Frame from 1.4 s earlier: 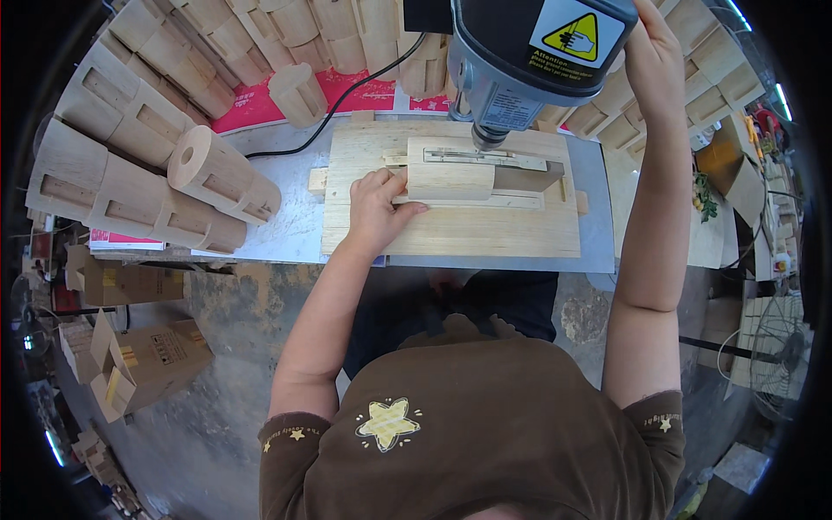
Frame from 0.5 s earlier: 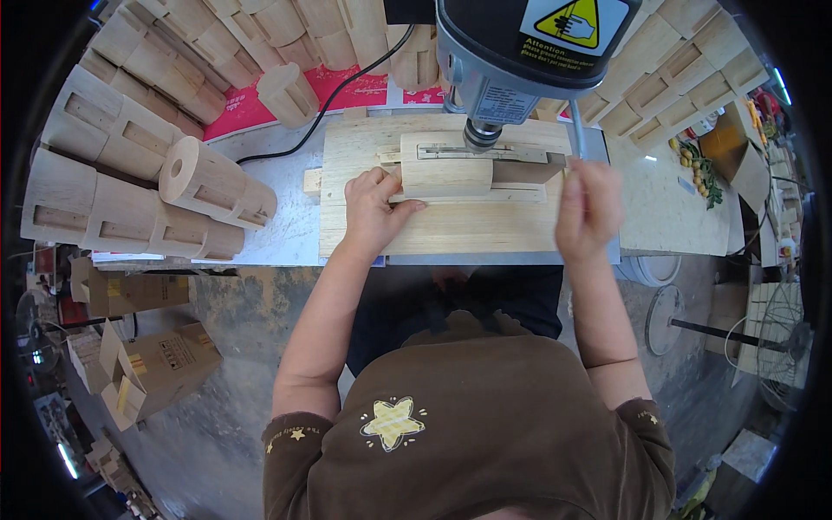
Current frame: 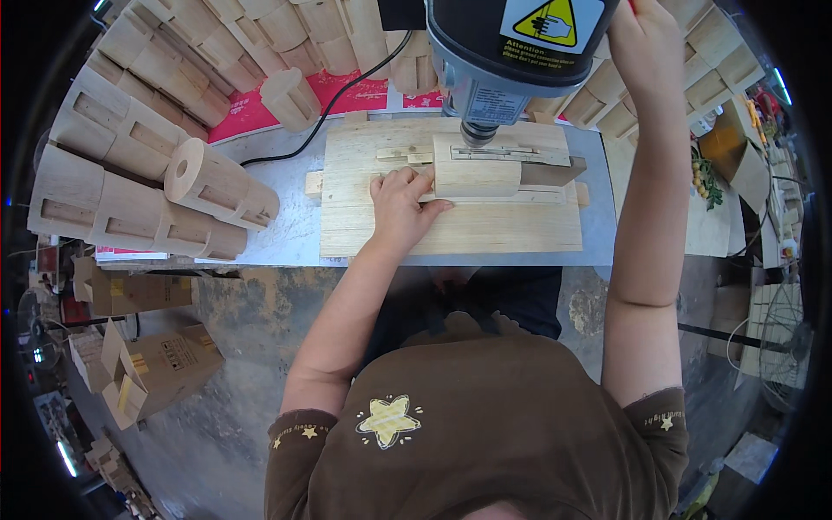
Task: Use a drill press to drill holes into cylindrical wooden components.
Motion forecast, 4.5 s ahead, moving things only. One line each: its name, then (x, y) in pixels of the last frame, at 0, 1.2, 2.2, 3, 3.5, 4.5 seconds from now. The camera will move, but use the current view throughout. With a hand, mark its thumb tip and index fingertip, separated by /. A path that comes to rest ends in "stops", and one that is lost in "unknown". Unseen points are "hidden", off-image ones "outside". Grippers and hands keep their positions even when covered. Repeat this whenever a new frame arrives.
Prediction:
slotted wooden cylinder: (477, 166) (469, 169) (306, 252) (338, 267) (427, 250) (446, 167)
wooden drilling jig: (508, 174) (502, 176) (459, 244) (457, 253) (477, 250) (476, 175)
drill press feed lever with red knob: (627, 10) (609, 46) hidden hidden hidden hidden
left hand: (444, 205)/(435, 183) (441, 206)/(433, 181) (284, 268)/(283, 260) (303, 258)/(304, 274) (394, 255)/(385, 254) (418, 209)/(409, 167)
right hand: outside (612, 16)/(607, 14) (532, 235)/(528, 213) (521, 246)/(515, 221) (519, 254)/(516, 229) (536, 149)/(537, 116)

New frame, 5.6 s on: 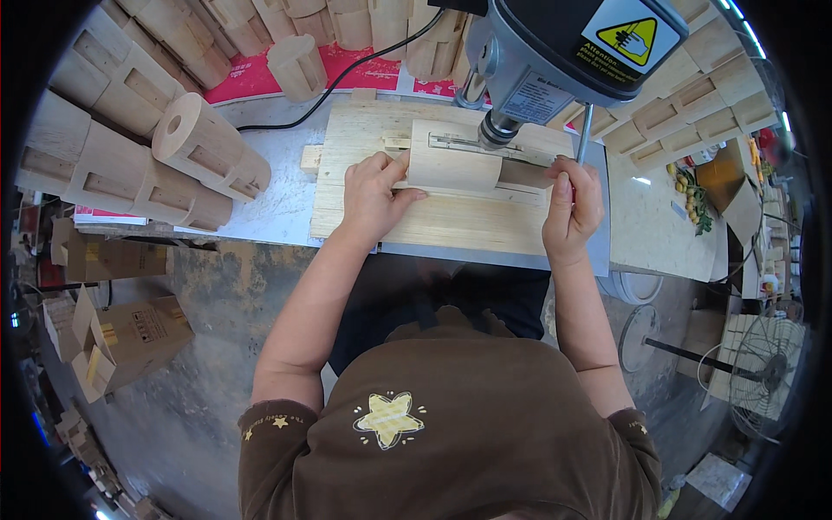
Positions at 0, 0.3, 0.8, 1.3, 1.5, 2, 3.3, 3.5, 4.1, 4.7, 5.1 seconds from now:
slotted wooden cylinder: (455, 156) (453, 156) (487, 160) (485, 160) (486, 160) (476, 159) (173, 108) (158, 93) (162, 107) (148, 100) (148, 100)
wooden drilling jig: (486, 168) (486, 168) (516, 172) (513, 172) (514, 173) (505, 172) (471, 218) (466, 214) (465, 218) (470, 217) (473, 221)
drill press feed lever with red knob: (584, 140) (637, 107) (652, 95) (582, 142) (582, 143) (637, 98) (660, 29) stops
left hand: (419, 194)/(415, 161) (422, 197)/(416, 156) (447, 197)/(445, 156) (447, 197)/(447, 155) (446, 196)/(443, 162) (443, 195)/(438, 163) (145, 172)/(119, 130) (135, 115)/(113, 90) (157, 108)/(144, 48) (267, 166)/(266, 119) (314, 80)/(273, 76)
right hand: (559, 174)/(558, 160) (659, 93)/(647, 89) (671, 65)/(656, 73) (565, 178)/(560, 166) (558, 175)/(557, 167) (659, 74)/(645, 66) (539, 227)/(544, 210) (535, 225)/(541, 209) (536, 229)/(543, 212) (536, 231)/(544, 214) (532, 235)/(540, 218)

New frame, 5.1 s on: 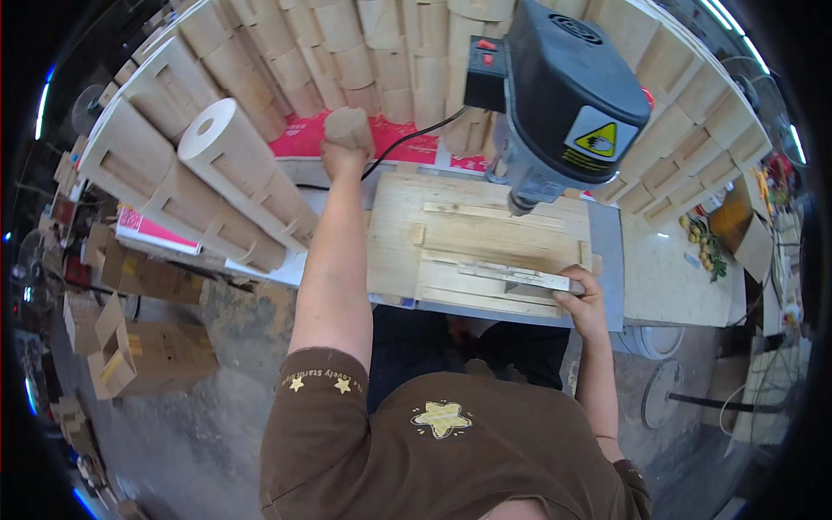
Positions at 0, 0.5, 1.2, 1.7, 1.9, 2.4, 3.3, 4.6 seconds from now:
slotted wooden cylinder: (348, 134) (370, 161) (436, 281) (479, 276) (502, 270) (485, 225) (482, 227) (505, 230)
wooden drilling jig: (499, 283) (498, 288) (505, 284) (510, 283) (525, 278) (508, 233) (510, 238) (529, 241)
drill press feed lever with red knob: (647, 100) hidden hidden hidden hidden hidden (617, 190) (624, 177)
left hand: (363, 148)/(326, 140) (356, 167)/(333, 147) (444, 269)/(443, 250) (435, 270)/(431, 253) (476, 307)/(460, 268) (459, 261)/(448, 220) (453, 262)/(447, 229) (475, 261)/(471, 233)
right hand: (551, 295)/(558, 280) (555, 295)/(561, 276) (561, 282)/(563, 263) (553, 291)/(562, 270) (569, 283)/(582, 262) (552, 242)/(562, 219) (632, 185)/(626, 197) (641, 157)/(634, 170)

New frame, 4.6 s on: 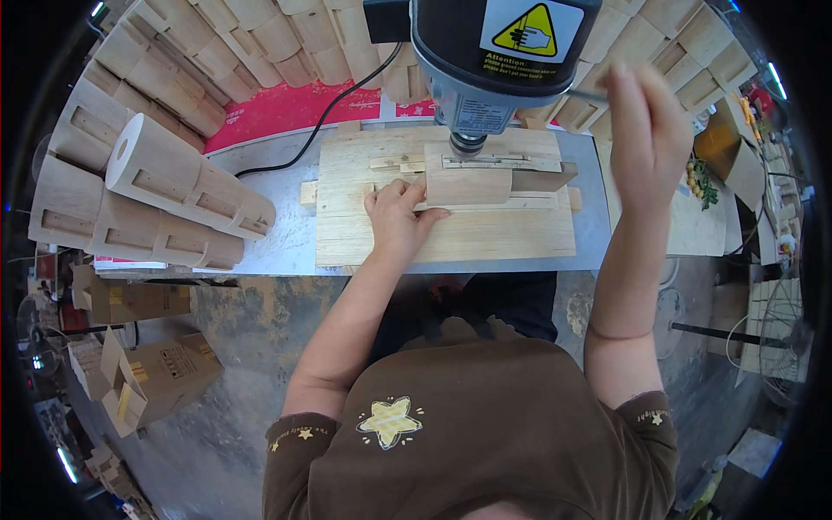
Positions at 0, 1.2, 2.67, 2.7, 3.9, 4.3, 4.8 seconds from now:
slotted wooden cylinder: (468, 174) (470, 172) (377, 240) (376, 241) (459, 172) (442, 173) (441, 173)
wooden drilling jig: (498, 182) (499, 179) (470, 236) (471, 237) (480, 180) stops
drill press feed lever with red knob: (593, 96) (598, 9) (614, 6) (614, 6) hidden hidden (604, 76)
left hand: (441, 213)/(432, 183) (447, 208)/(437, 176) (348, 226)/(345, 248) (348, 228)/(344, 250) (430, 214)/(418, 173) (414, 217)/(405, 181) (413, 214)/(405, 189)
right hand: (610, 69)/(604, 85) (585, 25)/(571, 31) (523, 227)/(520, 206) (523, 227)/(520, 206) (524, 179)/(529, 154) (594, 96)/(602, 65) (608, 38)/(603, 40)

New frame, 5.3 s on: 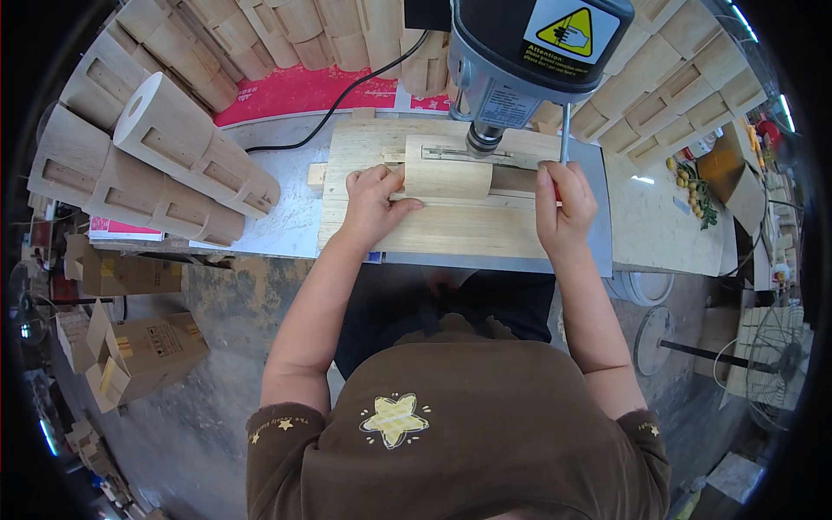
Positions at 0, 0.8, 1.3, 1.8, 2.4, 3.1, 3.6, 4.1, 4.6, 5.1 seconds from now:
slotted wooden cylinder: (449, 168) (480, 169) (479, 171) (475, 169) (473, 174) (294, 236) (416, 226) (477, 189) (449, 167) (446, 169)
wooden drilling jig: (482, 177) (506, 179) (506, 180) (503, 178) (497, 180) (435, 219) (478, 229) (499, 197) (478, 177) (479, 178)
drill press feed lever with red knob: (566, 140) (616, 66) (566, 146) (608, 94) (625, 21) stops
left hand: (416, 207)/(412, 172) (448, 208)/(439, 176) (446, 208)/(439, 183) (443, 207)/(436, 181) (444, 207)/(436, 181) (256, 225)/(266, 235) (381, 209)/(378, 227) (447, 227)/(438, 183) (422, 208)/(414, 163) (419, 208)/(412, 166)
right hand: (540, 172)/(542, 170) (625, 23)/(618, 35) (547, 178)/(547, 167) (620, 73)/(614, 73) (547, 187)/(547, 164) (509, 221)/(505, 199) (522, 236)/(521, 213) (547, 206)/(551, 186) (521, 178)/(526, 154) outside/(589, 5)

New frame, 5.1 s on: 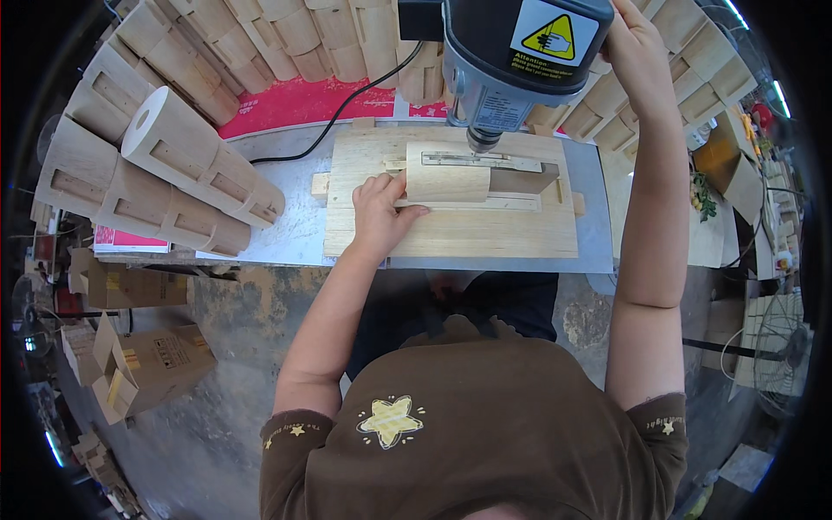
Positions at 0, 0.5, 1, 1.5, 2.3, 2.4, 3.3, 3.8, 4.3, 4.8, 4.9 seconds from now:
slotted wooden cylinder: (447, 173) (449, 173) (447, 173) (481, 172) (479, 174) (479, 175) (463, 185) (293, 213) (181, 200) (120, 92) (119, 95)
wooden drilling jig: (480, 181) (482, 181) (480, 181) (511, 179) (507, 181) (508, 182) (488, 192) (450, 235) (465, 247) (471, 251) (474, 248)
drill press feed lever with red knob: (614, 18) (579, 132) (561, 143) (619, 19) (560, 141) (570, 143) (611, 19) stops
left hand: (423, 211)/(415, 171) (423, 213)/(414, 176) (422, 212)/(415, 177) (453, 209)/(444, 171) (450, 210)/(443, 176) (450, 211)/(442, 176) (437, 216)/(426, 194) (259, 208)/(272, 218) (180, 239)/(142, 218) (117, 82)/(95, 79) (117, 82)/(94, 81)
right hand: outside/(579, 7) (582, 161)/(579, 157) (545, 176)/(545, 164) outside/(590, 17) (541, 174)/(541, 167) (556, 172)/(557, 166) (541, 202)/(542, 173) (522, 227)/(521, 207) (535, 244)/(536, 224) stops

